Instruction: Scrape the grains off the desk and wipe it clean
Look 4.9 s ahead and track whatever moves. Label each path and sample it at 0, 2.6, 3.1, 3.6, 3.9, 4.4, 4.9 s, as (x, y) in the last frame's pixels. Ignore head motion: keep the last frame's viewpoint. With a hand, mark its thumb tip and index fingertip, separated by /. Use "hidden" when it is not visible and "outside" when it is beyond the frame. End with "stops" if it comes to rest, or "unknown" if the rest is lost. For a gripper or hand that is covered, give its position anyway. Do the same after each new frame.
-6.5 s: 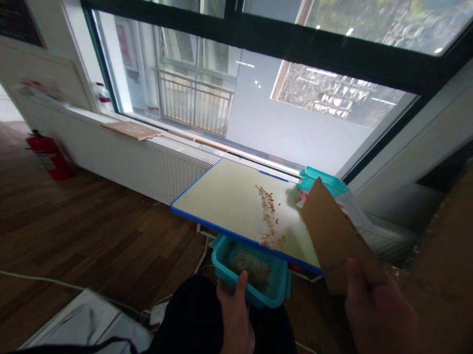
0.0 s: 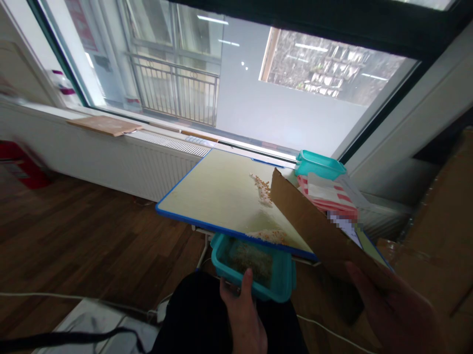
brown cardboard strip: hidden (267, 165) (267, 172) (268, 180) (267, 185) (266, 198) (270, 203)
teal plastic tub with grains: (252, 265) (242, 261) (248, 265) (248, 265) (250, 268) (254, 267) (255, 269)
pile of loose grains: (262, 192) (262, 192) (263, 192) (261, 192) (261, 195) (264, 204) (267, 210)
left hand: (245, 269)/(227, 266) (234, 260)/(221, 260) (237, 266)/(222, 264) (237, 266)/(222, 265) (238, 267)/(223, 268) (244, 267)/(228, 266) (246, 269)/(230, 267)

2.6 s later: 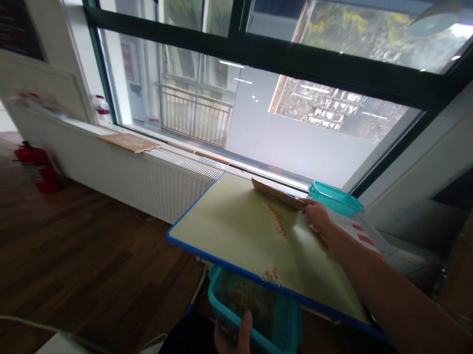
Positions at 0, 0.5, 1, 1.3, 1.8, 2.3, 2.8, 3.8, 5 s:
brown cardboard strip: (281, 196) (281, 203) (283, 212) (283, 218) (283, 233) (288, 241) (287, 225) (235, 280) (286, 263)
teal plastic tub with grains: (253, 310) (261, 317) (261, 318) (263, 322) (269, 322) (271, 325) (253, 316) (245, 316) (248, 313)
pile of loose grains: (276, 222) (277, 224) (276, 225) (276, 229) (282, 241) (287, 251) (292, 254) stops
left hand: (245, 308)/(228, 305) (249, 318)/(229, 311) (250, 318)/(229, 313) (250, 321)/(230, 317) (258, 321)/(237, 316) (261, 324)/(239, 318) (246, 317)/(229, 309) (228, 317)/(213, 309) (238, 319)/(217, 315)
right hand: (303, 209)/(295, 200) (311, 219)/(300, 209) (320, 228)/(308, 217) (324, 235)/(308, 220) (333, 246)/(314, 236) (337, 252)/(319, 242) (328, 239)/(320, 227) (270, 228)/(274, 230) (336, 308)/(325, 289)

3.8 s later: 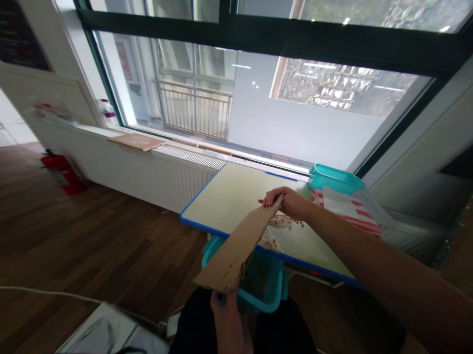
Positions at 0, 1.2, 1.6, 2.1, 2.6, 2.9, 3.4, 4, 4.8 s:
brown cardboard strip: (238, 246) (280, 230) (270, 234) (261, 250) (272, 243) (265, 242) (262, 246) (213, 181) (220, 226)
teal plastic tub with grains: (250, 276) (252, 275) (254, 273) (253, 272) (254, 271) (255, 275) (245, 265) (214, 263) (224, 270)
left hand: (235, 276)/(223, 273) (244, 277)/(227, 278) (243, 277)/(226, 278) (246, 275)/(231, 275) (246, 274)/(230, 276) (247, 275)/(229, 279) (239, 268)/(220, 274) (209, 268)/(195, 271) (214, 272)/(200, 272)
right hand: (267, 203)/(270, 205) (321, 260)/(313, 248) (315, 272)/(303, 259) (312, 296)/(301, 278) (321, 294)/(309, 275) (316, 293)/(304, 274) (314, 297)/(303, 279) (243, 194)/(244, 188) (258, 204)/(254, 202)

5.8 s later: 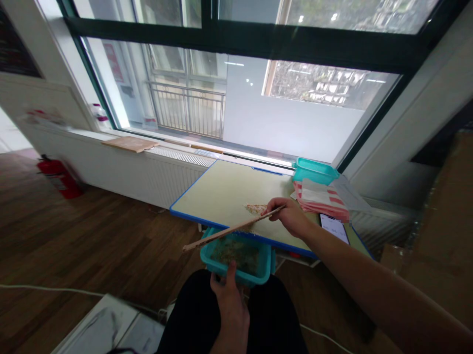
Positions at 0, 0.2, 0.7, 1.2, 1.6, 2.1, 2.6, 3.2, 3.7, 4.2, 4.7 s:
brown cardboard strip: (234, 229) (233, 230) (248, 206) (296, 183) (300, 196) (286, 193) (269, 195) (256, 200) (253, 205) (250, 211) (255, 217)
teal plastic tub with grains: (237, 257) (236, 257) (237, 258) (235, 256) (233, 256) (238, 258) (233, 256) (231, 255) (240, 254) (238, 252) (229, 248)
pile of loose grains: (257, 208) (257, 208) (257, 208) (257, 208) (257, 208) (257, 208) (256, 206) (251, 207) (246, 211) (240, 216) (232, 216)
left hand: (232, 260)/(219, 261) (231, 262)/(218, 263) (233, 264)/(219, 264) (228, 263)/(216, 261) (228, 260)/(214, 260) (234, 263)/(219, 261) (229, 263)/(216, 261) (226, 260)/(213, 259) (236, 257)/(221, 259) (237, 253)/(220, 257) (226, 249)/(212, 254)
right hand: (273, 216)/(267, 214) (274, 221)/(269, 219) (290, 213)/(286, 204) (310, 199)/(308, 192) (316, 214)/(316, 205) (303, 212)/(300, 201) (288, 219)/(283, 208) (274, 226)/(267, 212) (270, 233)/(262, 217) (263, 243)/(258, 224) (269, 244)/(266, 232)

